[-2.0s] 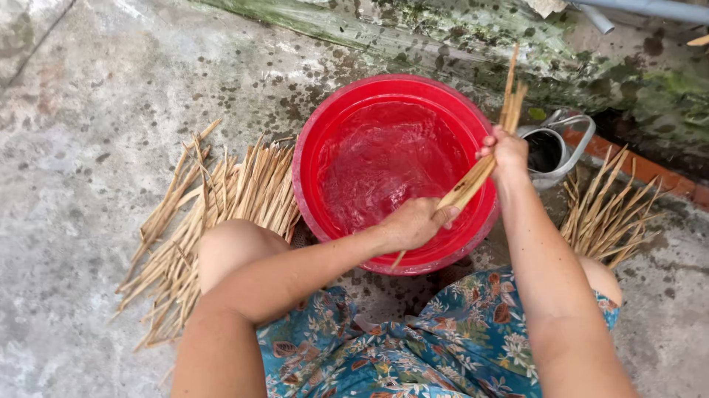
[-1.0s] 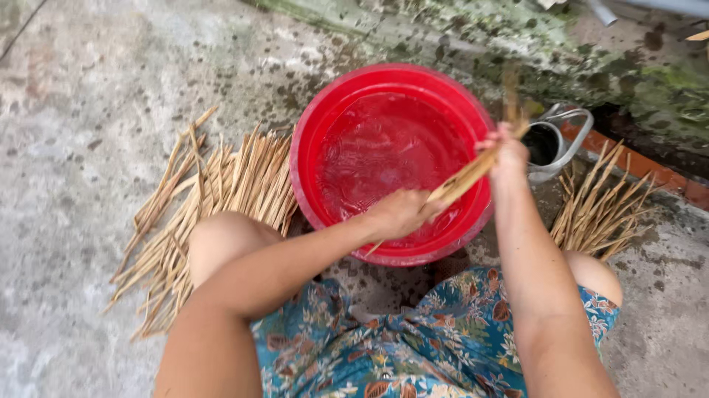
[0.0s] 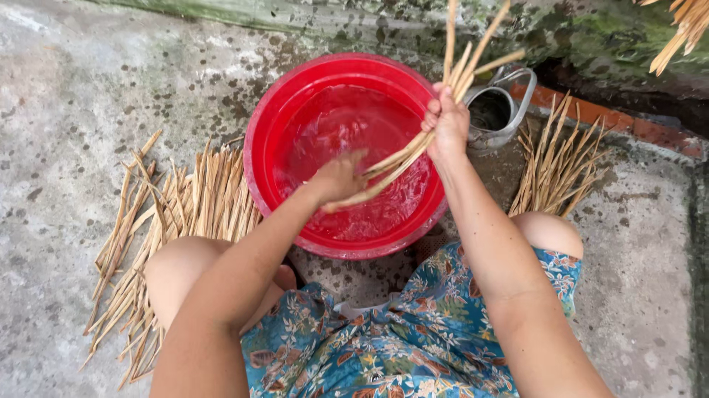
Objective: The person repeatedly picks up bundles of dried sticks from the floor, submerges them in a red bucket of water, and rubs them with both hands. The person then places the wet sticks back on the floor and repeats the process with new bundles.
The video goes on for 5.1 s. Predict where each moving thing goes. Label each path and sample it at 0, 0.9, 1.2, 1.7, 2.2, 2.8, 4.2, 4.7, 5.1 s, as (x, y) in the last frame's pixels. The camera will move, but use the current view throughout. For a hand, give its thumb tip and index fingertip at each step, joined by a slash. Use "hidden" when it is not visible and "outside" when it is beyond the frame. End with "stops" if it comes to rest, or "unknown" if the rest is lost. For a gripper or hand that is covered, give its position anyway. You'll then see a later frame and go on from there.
bundle of dried tan sticks: (434, 127) (377, 127) (393, 132) (390, 133) (395, 135) (416, 154) (377, 142) (367, 132) (350, 112)
left hand: (373, 178)/(363, 149) (378, 103)/(377, 92) (386, 118)/(399, 123) (386, 125)/(394, 129) (388, 126)/(399, 146) (413, 160)/(417, 181) (373, 131)/(385, 130) (371, 119)/(379, 122) (340, 85)/(353, 86)
right hand: (449, 88)/(436, 89) (389, 123)/(381, 109) (396, 118)/(397, 105) (395, 119)/(401, 98) (403, 102)/(392, 89) (456, 82)/(442, 100) (387, 129)/(384, 117) (388, 121)/(390, 108) (362, 135)/(352, 141)

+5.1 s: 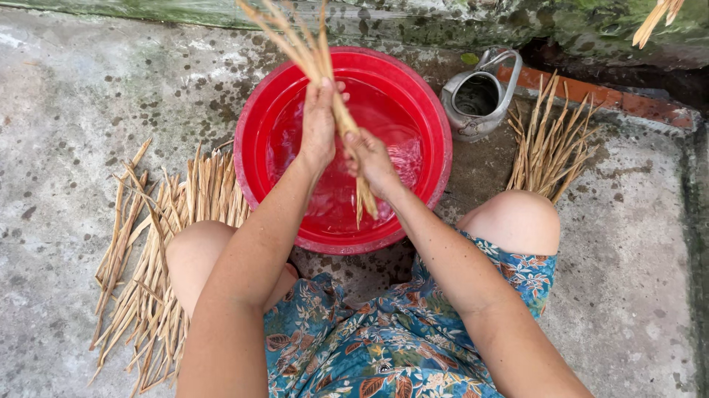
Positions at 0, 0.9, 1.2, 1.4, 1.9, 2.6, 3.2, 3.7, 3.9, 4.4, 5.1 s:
bundle of dried tan sticks: (338, 108) (399, 143) (415, 137) (364, 123) (418, 155) (401, 156) (387, 136) (368, 129) (370, 129) (386, 136) (399, 139)
left hand: (325, 81)/(338, 82) (394, 161)/(389, 189) (377, 178)/(378, 193) (356, 157)/(363, 169) (377, 192)/(382, 190) (380, 192)/(380, 201) (375, 179)/(371, 200) (355, 171)/(355, 171) (361, 174)/(354, 187) (356, 187)/(357, 187) (365, 197)/(349, 144)
right hand: (351, 131)/(342, 137) (402, 114)/(394, 117) (454, 98)/(434, 97) (382, 117)/(364, 116) (446, 111)/(431, 111) (411, 119)/(399, 126) (375, 131)/(371, 132) (371, 133)/(358, 126) (358, 142)/(349, 138) (392, 124)/(381, 121) (416, 115)/(404, 114)

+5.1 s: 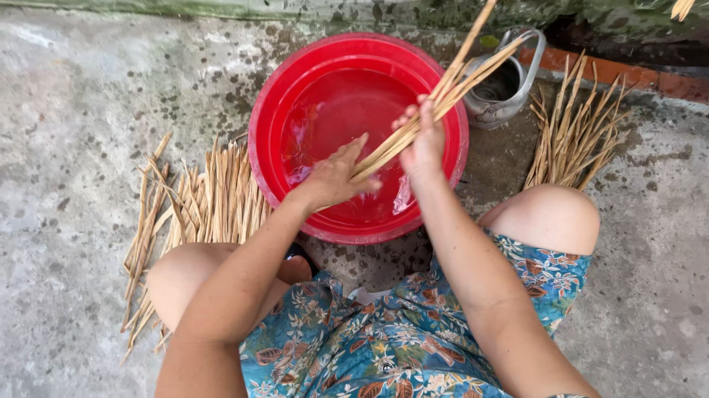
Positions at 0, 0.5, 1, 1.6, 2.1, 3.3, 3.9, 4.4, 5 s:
bundle of dried tan sticks: (412, 128) (398, 163) (384, 133) (373, 157) (338, 99) (354, 149) (353, 159) (344, 160) (394, 153)
left hand: (377, 187)/(362, 134) (396, 174)/(381, 173) (376, 152)/(374, 147) (350, 168)/(349, 172) (337, 110)/(317, 105) (368, 173)/(365, 174) (374, 197)/(378, 205) (366, 197)/(370, 201) (392, 180)/(388, 191)
right hand: (430, 103)/(418, 102) (470, 102)/(455, 104) (393, 110)/(381, 104) (507, 115)/(489, 113) (423, 128)/(412, 130) (377, 176)/(375, 173) (376, 197)/(371, 198) (371, 186)/(370, 193) (393, 150)/(382, 151)

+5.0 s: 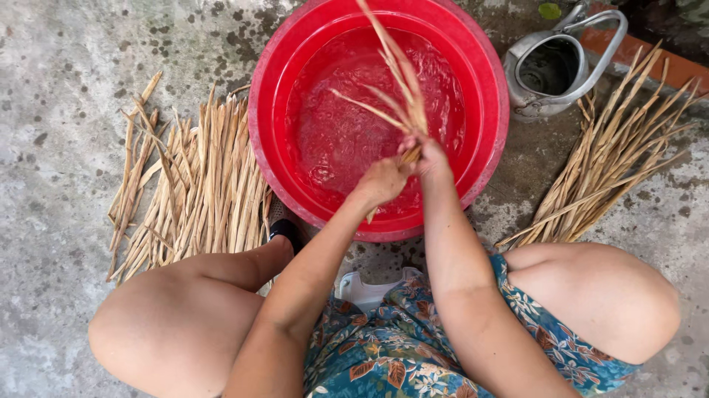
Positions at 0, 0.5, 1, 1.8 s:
bundle of dried tan sticks: (414, 130) (369, 80) (416, 132) (372, 123)
left hand: (408, 163)/(400, 173) (330, 105)/(342, 103) (384, 140)/(386, 151) (368, 181)/(370, 182)
right hand: (413, 125)/(401, 124) (493, 100)/(462, 103) (453, 102)/(442, 101) (364, 156)/(376, 152)

